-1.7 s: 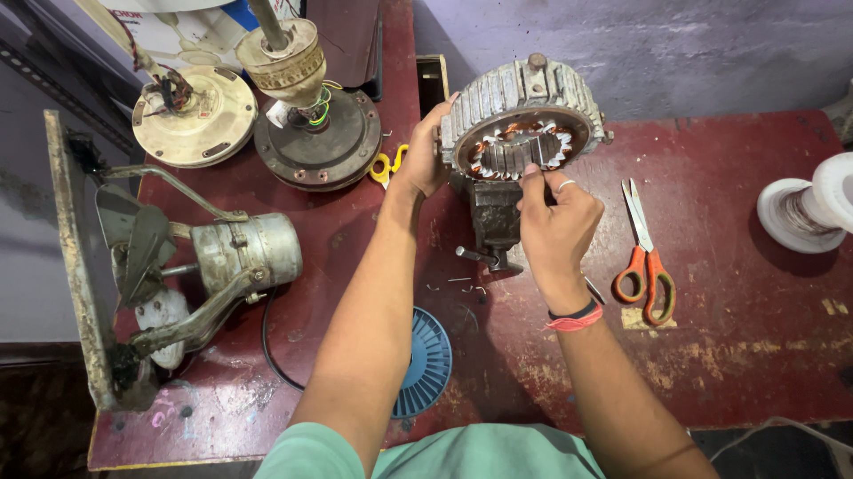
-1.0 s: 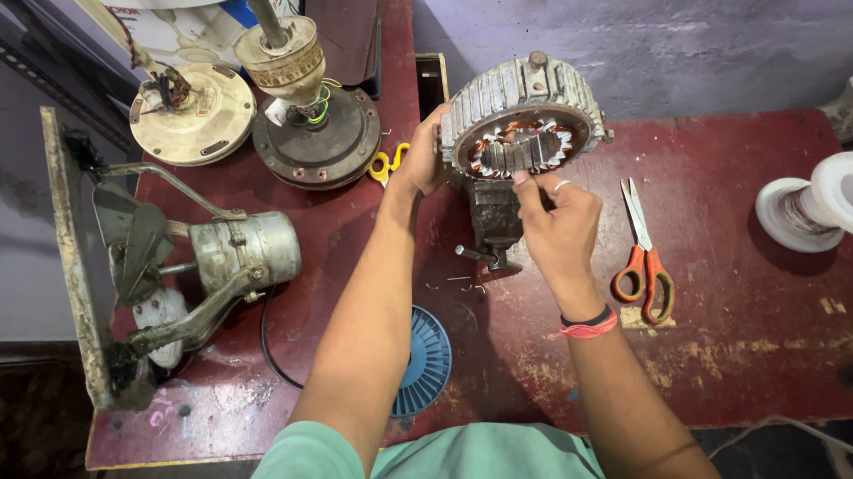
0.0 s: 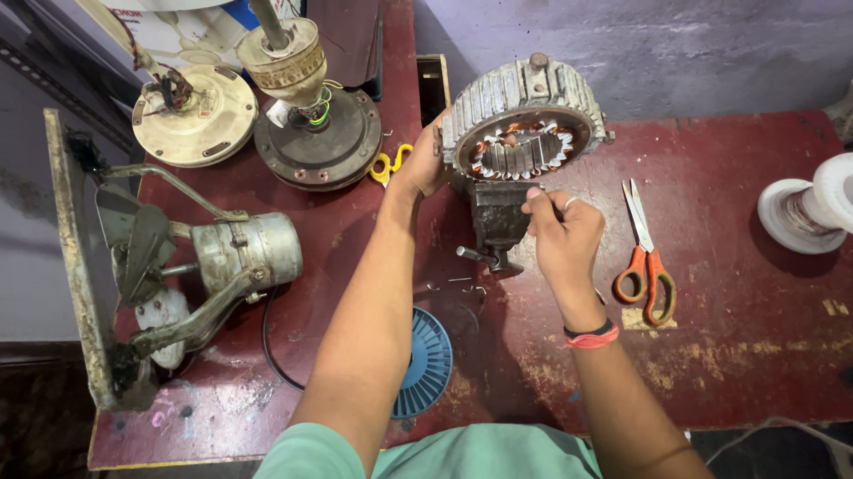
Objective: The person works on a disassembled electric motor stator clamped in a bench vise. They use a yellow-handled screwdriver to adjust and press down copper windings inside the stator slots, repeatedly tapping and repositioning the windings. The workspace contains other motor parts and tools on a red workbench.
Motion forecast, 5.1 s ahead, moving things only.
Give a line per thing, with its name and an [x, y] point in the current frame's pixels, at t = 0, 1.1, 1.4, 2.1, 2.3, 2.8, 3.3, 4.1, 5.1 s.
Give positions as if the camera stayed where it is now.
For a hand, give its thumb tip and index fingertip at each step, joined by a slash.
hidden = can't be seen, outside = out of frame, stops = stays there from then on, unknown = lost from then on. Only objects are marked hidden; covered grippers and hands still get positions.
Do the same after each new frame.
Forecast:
left hand: [457, 111]/[481, 105] [458, 119]/[478, 112] [447, 121]/[467, 121] [443, 116]/[461, 121] [442, 114]/[461, 119] [403, 145]/[413, 150] [509, 177]/[496, 205] [507, 180]/[493, 205] [557, 215]/[550, 216]
right hand: [535, 191]/[527, 208] [539, 176]/[572, 106] [522, 179]/[534, 125] [526, 184]/[532, 132] [530, 177]/[537, 122] [521, 184]/[531, 135] [526, 184]/[535, 132] [525, 181]/[533, 134] [548, 172]/[533, 142]

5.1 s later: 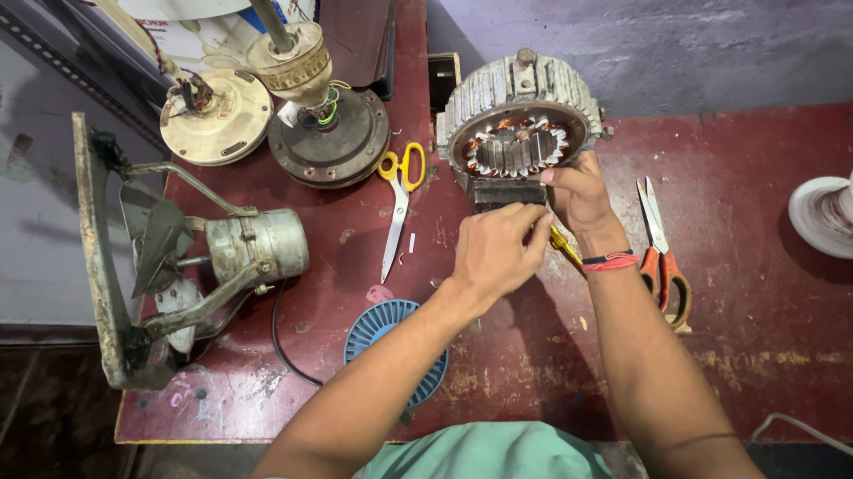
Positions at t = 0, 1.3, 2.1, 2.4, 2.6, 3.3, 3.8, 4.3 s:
left hand: [549, 217]/[543, 218] [506, 196]/[506, 182] [542, 208]/[524, 201] [547, 211]/[526, 205] [542, 210]/[528, 203] [527, 367]/[535, 360] [557, 203]/[552, 214] [546, 382]/[525, 349]
right hand: [546, 174]/[532, 143] [522, 183]/[529, 137] [527, 183]/[530, 138] [528, 178]/[530, 137] [528, 180]/[531, 138] [530, 187]/[535, 134] [537, 177]/[531, 134] [551, 168]/[538, 124]

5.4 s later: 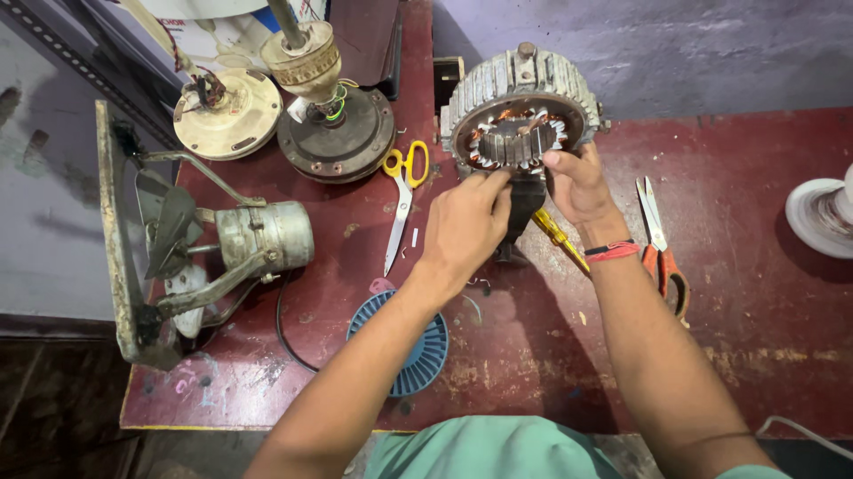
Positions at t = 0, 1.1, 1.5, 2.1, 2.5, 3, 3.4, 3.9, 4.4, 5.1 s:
yellow-handled screwdriver: [564, 243] [554, 250] [680, 231] [599, 238] [584, 234] [577, 232] [569, 240] [582, 125] [598, 177] [592, 148]
right hand: [548, 155]/[536, 120] [552, 250]/[563, 244] [666, 231]/[697, 228] [567, 224]/[596, 221] [550, 214]/[558, 204] [548, 216]/[551, 207] [545, 219]/[547, 208] [548, 147]/[568, 127] [558, 181]/[579, 164] [549, 167]/[568, 149]

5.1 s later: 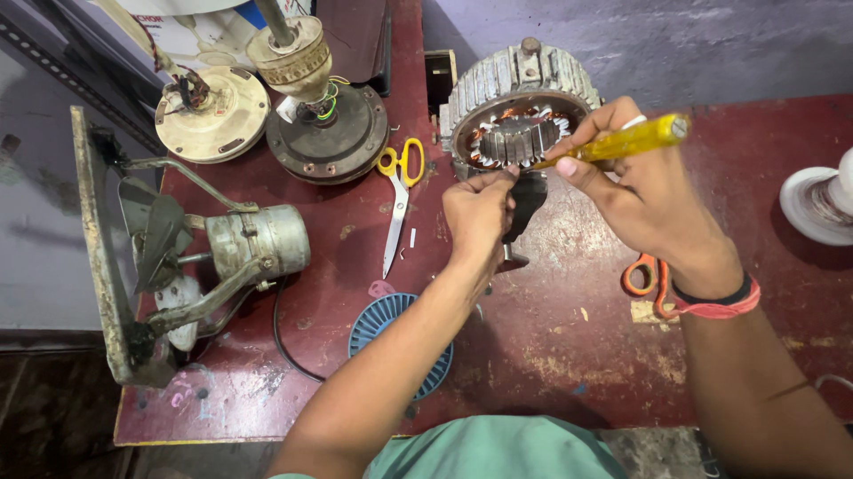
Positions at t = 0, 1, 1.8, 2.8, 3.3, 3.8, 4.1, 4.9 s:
yellow-handled screwdriver: [613, 144] [585, 141] [705, 201] [570, 274] stops
right hand: [561, 163]/[580, 143] [546, 163]/[562, 143] [667, 202]/[683, 202] [537, 176]/[533, 123] [525, 171]/[529, 130] stops

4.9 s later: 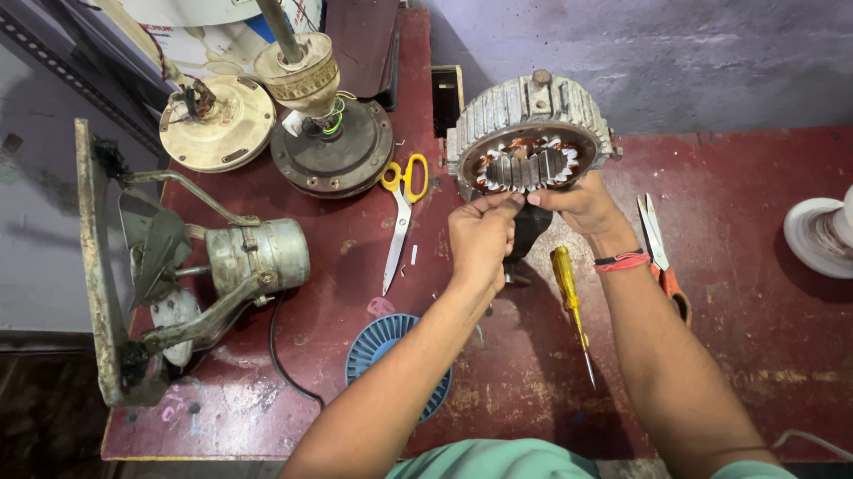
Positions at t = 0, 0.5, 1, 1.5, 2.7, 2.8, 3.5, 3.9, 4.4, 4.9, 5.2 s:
yellow-handled screwdriver: [569, 297] [569, 297] [569, 297] [569, 298] [624, 146] [623, 147] [617, 169] [726, 220] [584, 290] [579, 285] [579, 285]
left hand: [518, 197]/[518, 200] [514, 202]/[517, 199] [509, 196]/[516, 208] [494, 201]/[515, 199] [519, 200]/[518, 202] stops
right hand: [531, 200]/[531, 155] [561, 214]/[588, 198] [535, 206]/[538, 194] [573, 318]/[579, 321] [563, 164]/[581, 164] [564, 166]/[583, 167] [561, 180]/[577, 175] [691, 216]/[700, 220] [590, 308]/[589, 305] [531, 207]/[535, 153] [525, 206]/[529, 160]

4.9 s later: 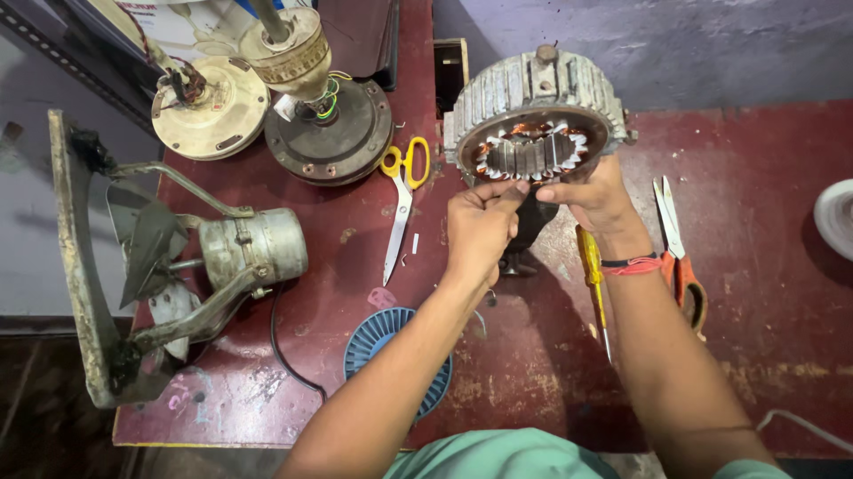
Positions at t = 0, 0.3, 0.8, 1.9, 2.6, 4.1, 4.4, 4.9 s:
left hand: [525, 185]/[527, 189] [523, 187]/[527, 190] [524, 186]/[524, 187] [512, 193]/[520, 180] [551, 219]/[564, 204] [520, 188]/[508, 197] [428, 161]/[439, 155] [442, 83]/[507, 104]
right hand: [542, 195]/[547, 135] [535, 193]/[541, 142] [534, 190]/[536, 145] [566, 215]/[569, 213] [554, 304]/[559, 292] [542, 171]/[551, 165] [542, 175]/[548, 169] [543, 167]/[546, 161]

